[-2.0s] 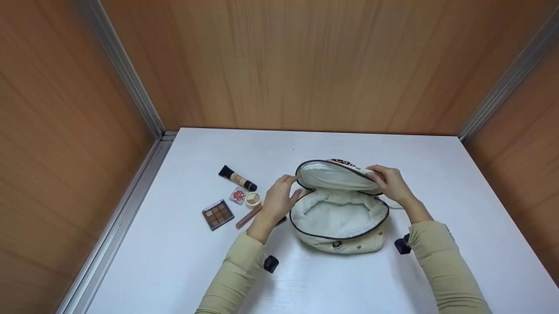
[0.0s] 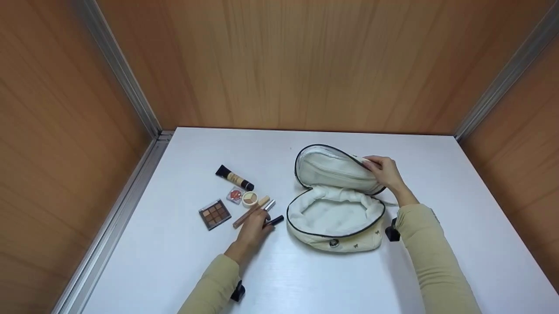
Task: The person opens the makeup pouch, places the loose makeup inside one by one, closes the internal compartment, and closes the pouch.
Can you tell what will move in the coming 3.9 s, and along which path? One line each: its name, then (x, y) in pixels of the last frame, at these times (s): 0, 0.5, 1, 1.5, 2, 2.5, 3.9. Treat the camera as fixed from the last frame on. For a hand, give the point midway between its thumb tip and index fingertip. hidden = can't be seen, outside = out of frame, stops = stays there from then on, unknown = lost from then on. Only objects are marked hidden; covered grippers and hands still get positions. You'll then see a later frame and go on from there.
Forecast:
black makeup pen: (272, 223) (272, 224) (271, 221) (275, 214) (287, 207) (303, 197) (335, 175)
left hand: (268, 225) (268, 226) (266, 224) (270, 217) (282, 210) (297, 201) (326, 177)

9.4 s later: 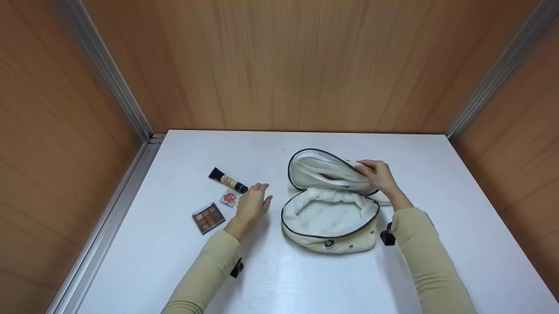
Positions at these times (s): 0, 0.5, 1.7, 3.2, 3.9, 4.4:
maroon makeup stick with silver cap: hidden (262, 210) (259, 220) (270, 210) (287, 202) (298, 195)
left hand: (266, 191) (254, 204) (253, 225) (265, 216) (280, 208) (290, 201)

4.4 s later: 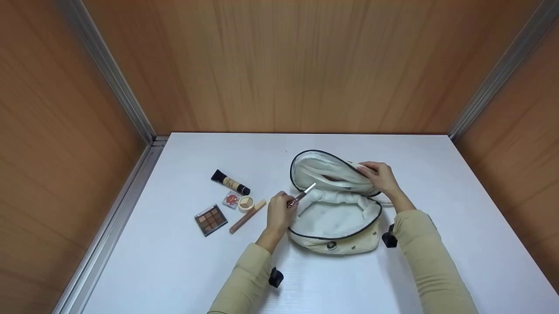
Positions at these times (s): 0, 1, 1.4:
maroon makeup stick with silver cap: (300, 196) (318, 185) (322, 183)
left hand: (293, 202) (307, 191) (312, 187)

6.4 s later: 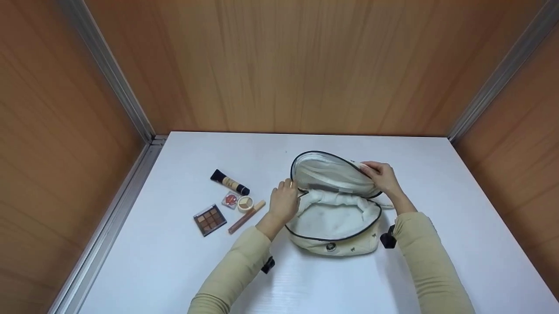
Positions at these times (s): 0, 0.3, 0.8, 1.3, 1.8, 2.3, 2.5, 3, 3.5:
left hand: (292, 190) (281, 194) (263, 199) (250, 206) (245, 214) stops

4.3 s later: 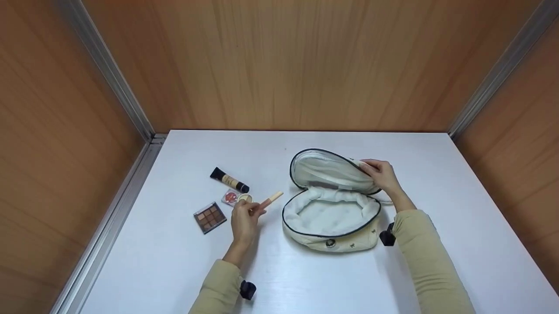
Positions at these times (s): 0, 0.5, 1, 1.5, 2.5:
pink makeup stick with beige cap: (266, 203) (278, 202) (294, 196) (305, 188) (321, 177)
left hand: (259, 208) (271, 205) (285, 200) (297, 192) (310, 182)

